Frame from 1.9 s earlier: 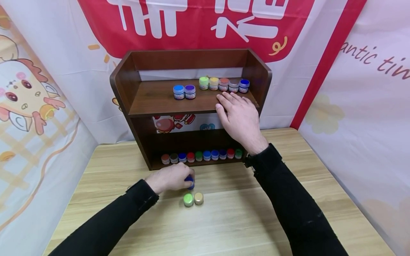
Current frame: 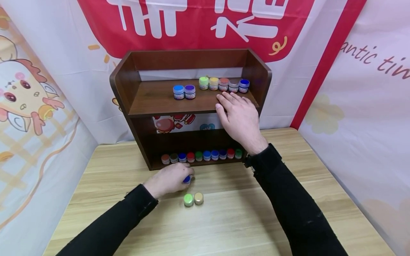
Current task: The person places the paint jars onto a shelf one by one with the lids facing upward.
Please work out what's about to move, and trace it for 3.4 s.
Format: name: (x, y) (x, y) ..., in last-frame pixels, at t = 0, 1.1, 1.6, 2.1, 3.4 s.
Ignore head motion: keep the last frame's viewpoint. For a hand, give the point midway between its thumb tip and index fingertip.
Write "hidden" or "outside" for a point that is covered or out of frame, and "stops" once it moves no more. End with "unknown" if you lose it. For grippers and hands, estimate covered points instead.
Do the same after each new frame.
blue-lidded paint jar: (188, 179) (186, 165) (184, 154) (181, 137) (164, 100)
left hand: (189, 180) (188, 167) (186, 155) (181, 138) (163, 99)

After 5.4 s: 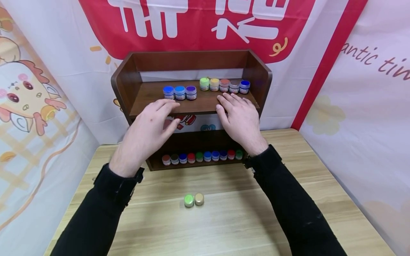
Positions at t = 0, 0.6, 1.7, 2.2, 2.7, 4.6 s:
lime green-lidded paint jar: (189, 201) (189, 201) (189, 201) (189, 201) (189, 200) (168, 136)
left hand: (176, 115) (184, 137) (192, 178) (192, 191) (188, 202) (167, 135)

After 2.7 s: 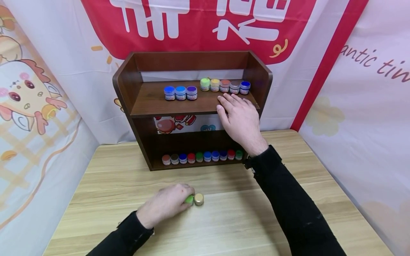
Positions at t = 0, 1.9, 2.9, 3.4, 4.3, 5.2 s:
lime green-lidded paint jar: (189, 200) (169, 135) (159, 106) (157, 100) (160, 93) (159, 94)
left hand: (188, 201) (168, 135) (157, 102) (157, 98) (160, 91) (164, 104)

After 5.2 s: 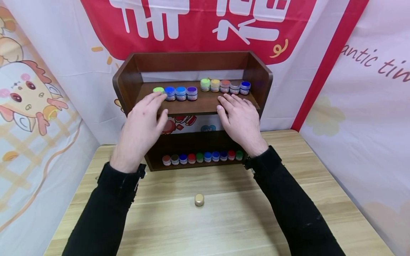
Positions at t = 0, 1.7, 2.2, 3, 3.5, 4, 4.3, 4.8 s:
gold-lidded paint jar: (199, 200) (199, 200) (199, 200) (200, 199) (200, 201) (196, 191) (190, 178) (182, 159)
left hand: (165, 104) (196, 166) (201, 179) (202, 200) (198, 201) (196, 191) (191, 179) (182, 159)

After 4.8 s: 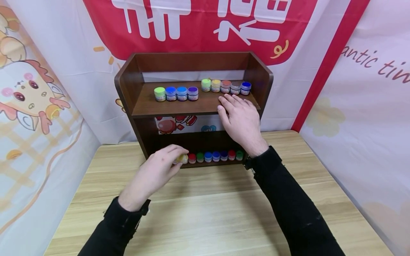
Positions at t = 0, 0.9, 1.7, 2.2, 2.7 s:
gold-lidded paint jar: (183, 159) (160, 115) (153, 106) (152, 99) hidden
left hand: (183, 159) (159, 115) (151, 102) (150, 99) (148, 94)

